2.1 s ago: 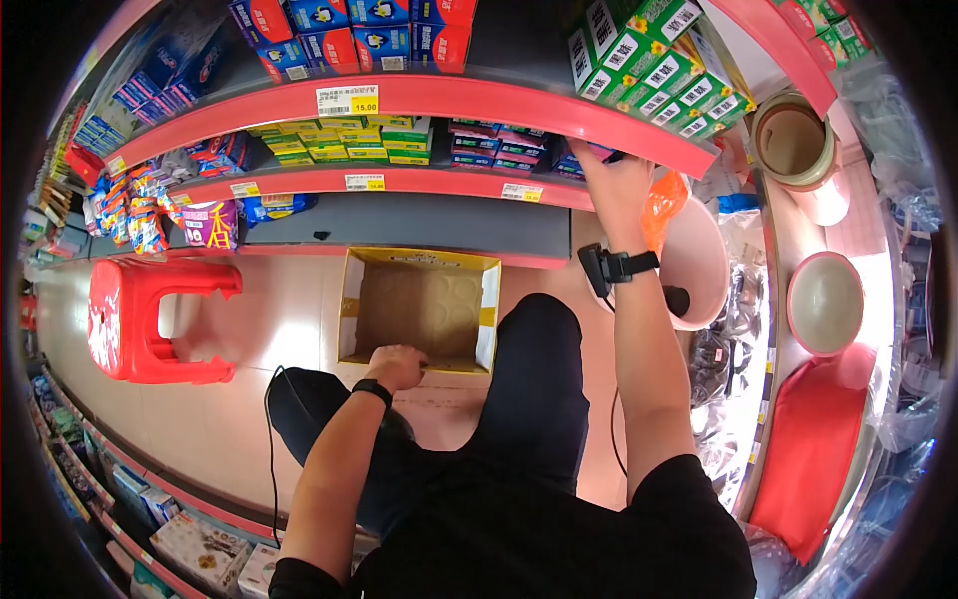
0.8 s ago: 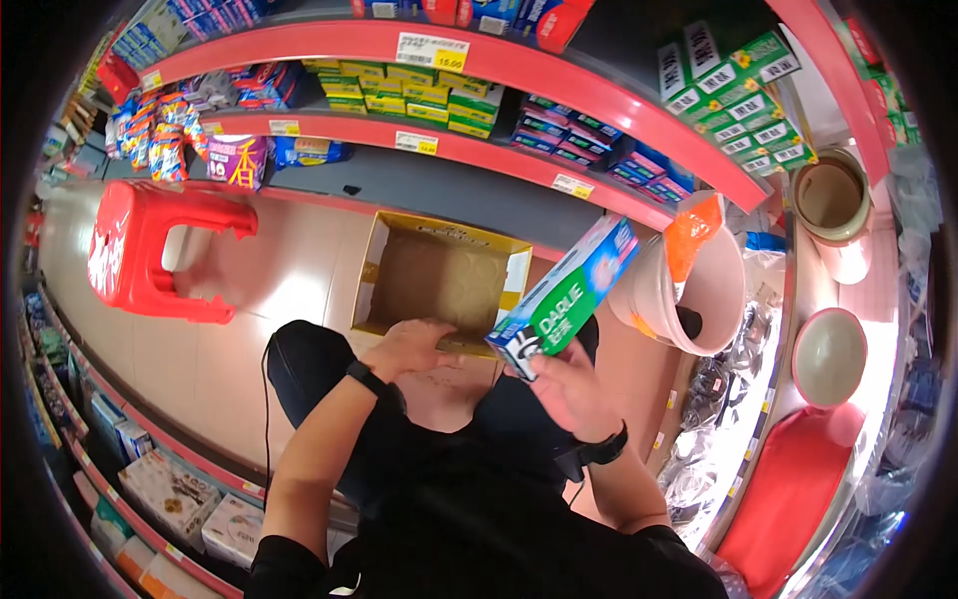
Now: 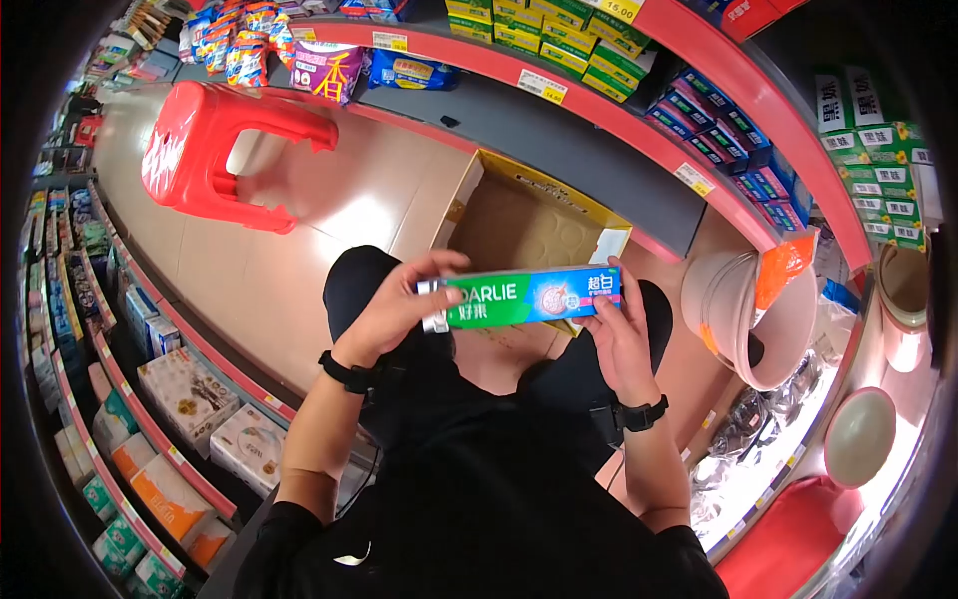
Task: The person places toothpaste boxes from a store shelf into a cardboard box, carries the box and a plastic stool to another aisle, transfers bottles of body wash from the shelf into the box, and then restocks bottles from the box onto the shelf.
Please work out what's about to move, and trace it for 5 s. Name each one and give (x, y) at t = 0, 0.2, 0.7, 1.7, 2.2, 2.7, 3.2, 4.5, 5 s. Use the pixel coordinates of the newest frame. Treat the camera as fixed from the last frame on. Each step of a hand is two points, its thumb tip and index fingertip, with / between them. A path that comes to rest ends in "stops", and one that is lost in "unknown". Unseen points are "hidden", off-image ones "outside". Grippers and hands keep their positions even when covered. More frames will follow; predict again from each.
yellow cardboard box: (531, 240) (531, 240) (531, 240) (531, 240) (531, 240) (523, 251) (535, 255) (596, 279) (596, 279)
green and blue Darlie toothpaste box: (521, 298) (524, 289) (517, 287) (529, 232) (513, 245) stops
left hand: (465, 304)/(475, 275) (422, 248)/(439, 244) (411, 238)/(442, 241) (484, 221)/(473, 202) (468, 200)/(469, 178) (454, 227)/(450, 215) (471, 214)/(465, 170) (691, 155)/(711, 89) (693, 183)/(723, 128)
right hand: (604, 297)/(611, 260) (598, 303)/(609, 266) (594, 302)/(603, 271) (564, 237)/(565, 239) (575, 242)/(580, 228) (616, 236)/(628, 227) (616, 241)/(628, 226) (788, 201)/(821, 197) (775, 200)/(805, 192)

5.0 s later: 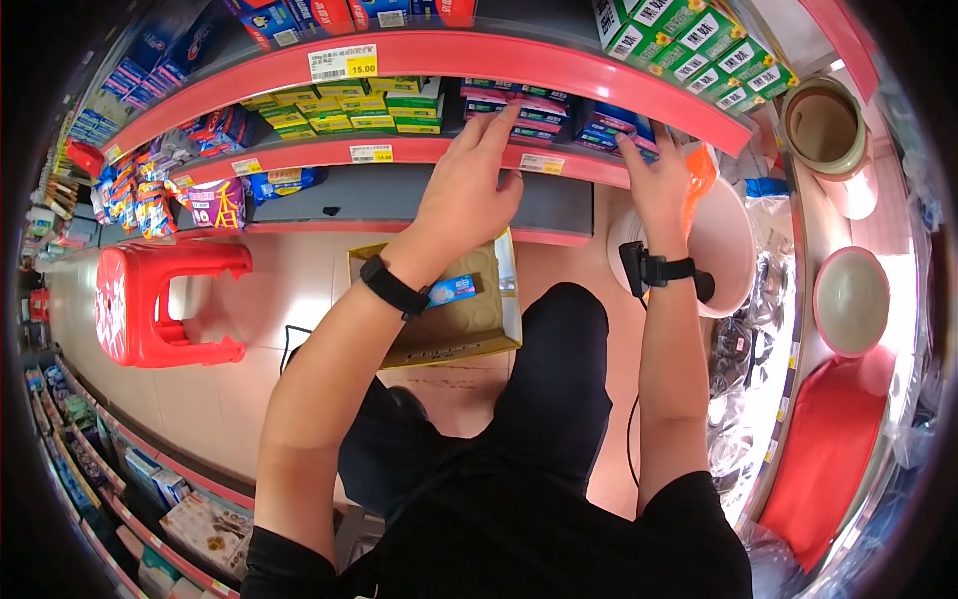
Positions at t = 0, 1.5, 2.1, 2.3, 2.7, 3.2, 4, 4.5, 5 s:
yellow cardboard box: (446, 307) (446, 307) (434, 294) (434, 296) (434, 296) (436, 295) (427, 293) (435, 299) (433, 299)
green and blue Darlie toothpaste box: (439, 295) (439, 295) (439, 295) (439, 295) (439, 295) (439, 295) (422, 305) (421, 280) (434, 284)
green and blue Darlie toothpaste box: hidden (631, 190) (658, 159) (657, 144) (650, 138) hidden hidden hidden hidden
left hand: (512, 173)/(515, 107) (570, 266)/(567, 245) (443, 363)/(444, 360) (442, 363)/(443, 360) (443, 363)/(445, 359) (444, 366)/(442, 362) (445, 363)/(445, 362) stops
right hand: (621, 139)/(652, 113) (636, 223)/(645, 196) (663, 166)/(666, 153) (659, 140)/(671, 124) (646, 133)/(658, 117) (638, 131)/(660, 114) (450, 316)/(446, 296) (444, 297)/(441, 292) (465, 317)/(453, 310)

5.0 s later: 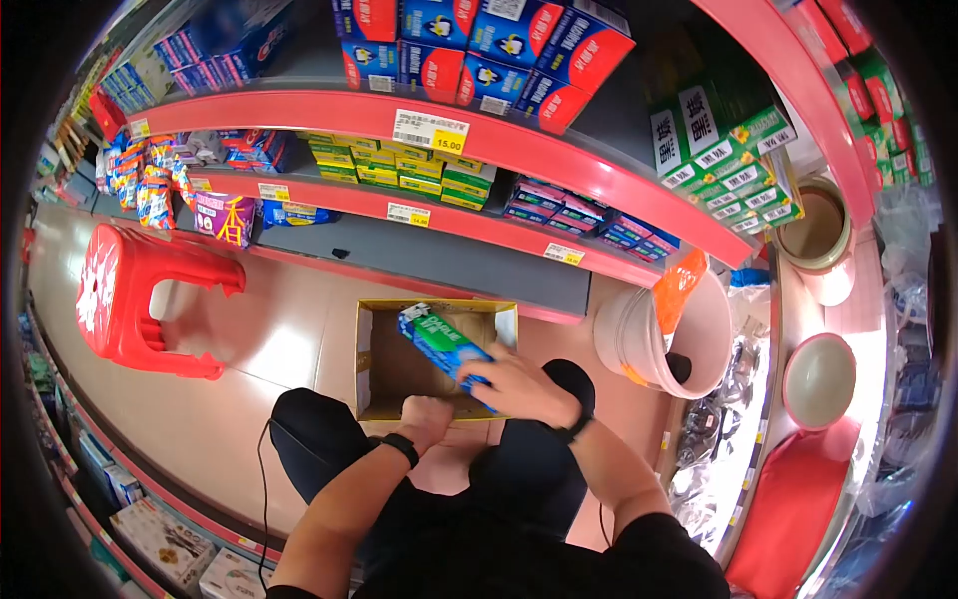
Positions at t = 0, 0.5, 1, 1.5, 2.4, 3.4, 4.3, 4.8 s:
yellow cardboard box: (434, 361) (436, 359) (435, 360) (423, 363) (391, 367) hidden hidden hidden
green and blue Darlie toothpaste box: (449, 352) (654, 310) (654, 251) hidden hidden hidden hidden hidden
left hand: (440, 417)/(439, 420) (439, 420)/(441, 419) (438, 421)/(436, 421) (439, 426)/(439, 418) (421, 426)/(418, 419) unknown
right hand: (477, 388)/(465, 379) (653, 379)/(672, 339) (661, 243)/(682, 233) (630, 225)/(667, 209) (438, 424)/(449, 416) unknown

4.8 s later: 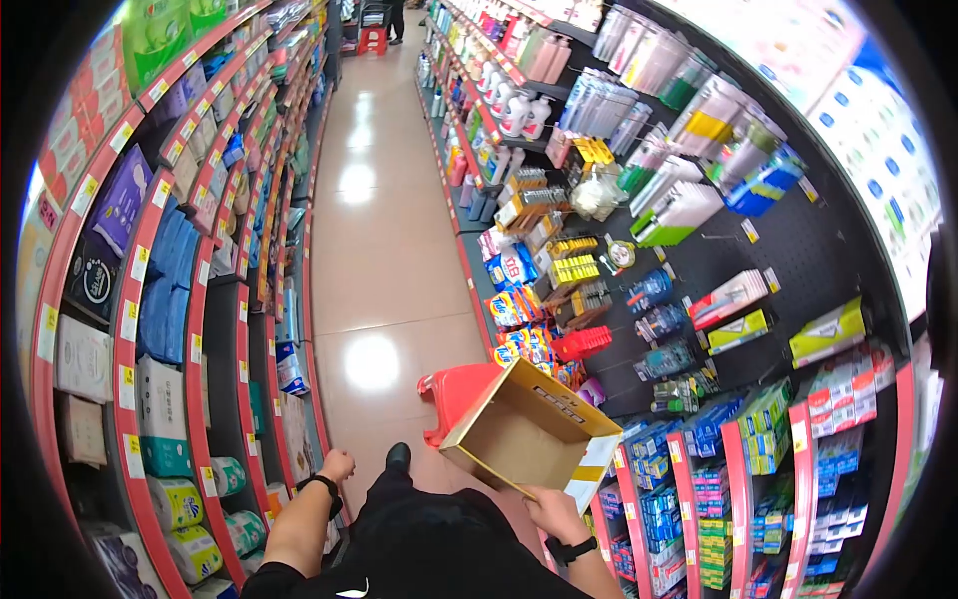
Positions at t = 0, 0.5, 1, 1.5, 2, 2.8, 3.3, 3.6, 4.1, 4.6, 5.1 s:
yellow cardboard box: (530, 439) (509, 371) (448, 272) (364, 240) (343, 236) (362, 200) (364, 141) (352, 114) (352, 86) (372, 60) (372, 44)
red plastic stool: (458, 398) (458, 398) (458, 398) (469, 406) (468, 414) (476, 408) (474, 320) (461, 262) hidden hidden hidden
left hand: (349, 456)/(353, 463) (383, 383)/(384, 390) (390, 284)/(389, 289) (328, 251)/(329, 258) (311, 245)/(311, 254) (327, 224)/(329, 231) (338, 168)/(344, 173) (330, 138)/(334, 141) (337, 101)/(338, 106) (357, 68)/(358, 73) (357, 51)/(359, 55)
right hand: (529, 499)/(521, 487) (514, 430)/(503, 420) (456, 293)/(451, 284) (467, 396)/(469, 401) (470, 394)/(479, 412) (479, 384)/(480, 395) (453, 258)/(458, 271) (437, 205)/(442, 218) (432, 152)/(436, 163) (441, 119)/(444, 130) (422, 102)/(427, 109)

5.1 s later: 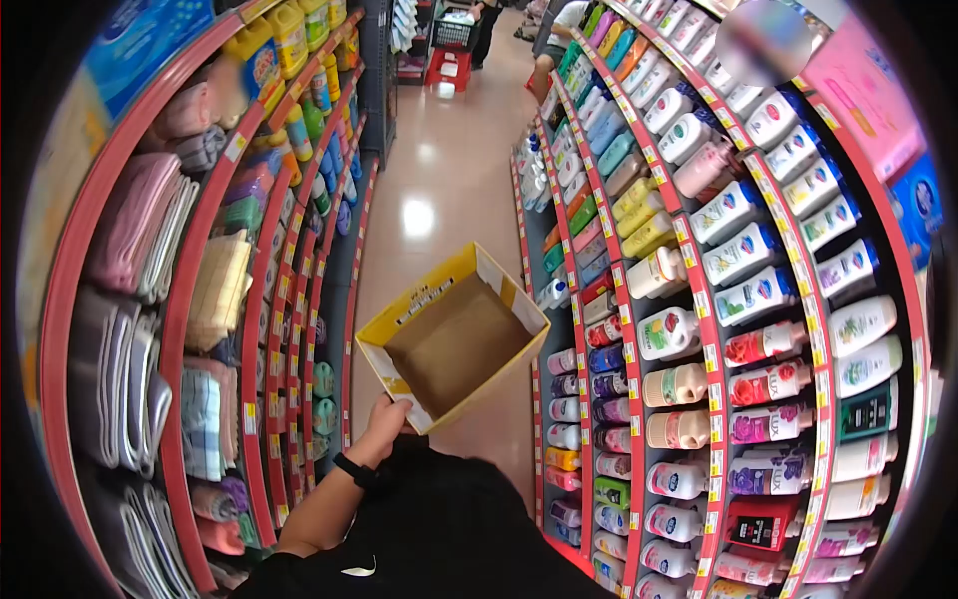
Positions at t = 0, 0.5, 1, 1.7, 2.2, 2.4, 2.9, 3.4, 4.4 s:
yellow cardboard box: (451, 335) (420, 245) (490, 197) (554, 274) (573, 364) (570, 386) (568, 409) (562, 474) (549, 507)
red plastic stool: hidden (548, 475) (515, 429) (474, 470) (501, 490) (514, 489) (514, 484) (470, 450) (470, 450)
left hand: (409, 402)/(414, 394) (390, 283)/(394, 281) (445, 202)/(445, 208) (518, 229)/(519, 235) (544, 294)/(549, 293) (552, 311)/(553, 310) (561, 332)/(562, 331) (565, 426)/(562, 427) (553, 467)/(544, 459)
right hand: (548, 517)/(552, 531) (518, 486)/(522, 507) (492, 429)/(491, 446) (469, 447)/(457, 469) (507, 473)/(494, 485) (523, 474)/(508, 483) (523, 472)/(515, 468) (434, 462)/(429, 455) (416, 464)/(415, 462)

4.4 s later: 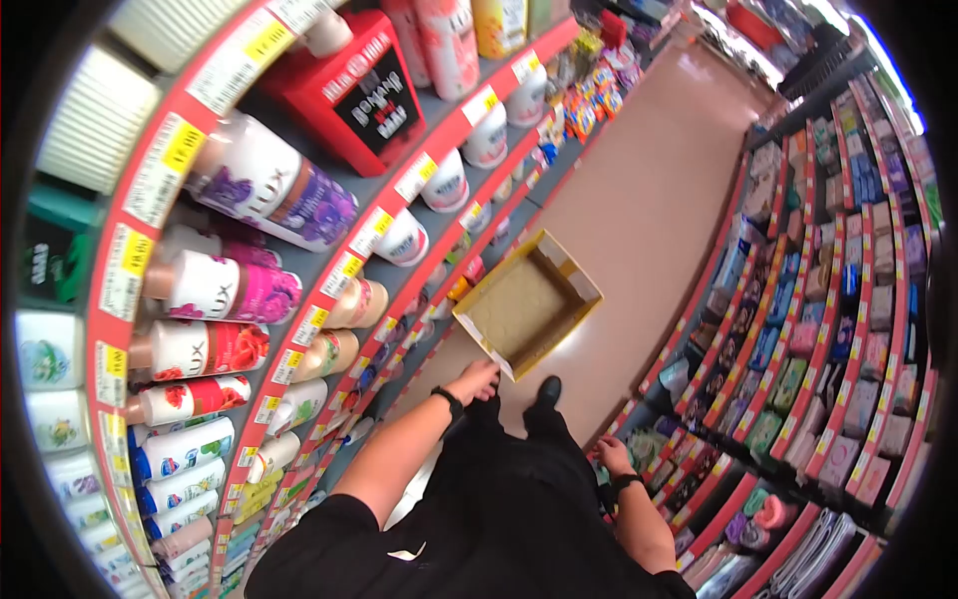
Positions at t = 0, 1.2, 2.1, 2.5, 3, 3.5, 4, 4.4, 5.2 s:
yellow cardboard box: (527, 304) (544, 284) stops
left hand: (497, 364)/(496, 370) (556, 407)/(554, 409) (642, 255)/(644, 269) (653, 247)/(654, 254) outside unknown
right hand: (597, 441)/(596, 438) (669, 306)/(666, 310) (648, 153)/(640, 155) (633, 123)/(623, 121) outside unknown

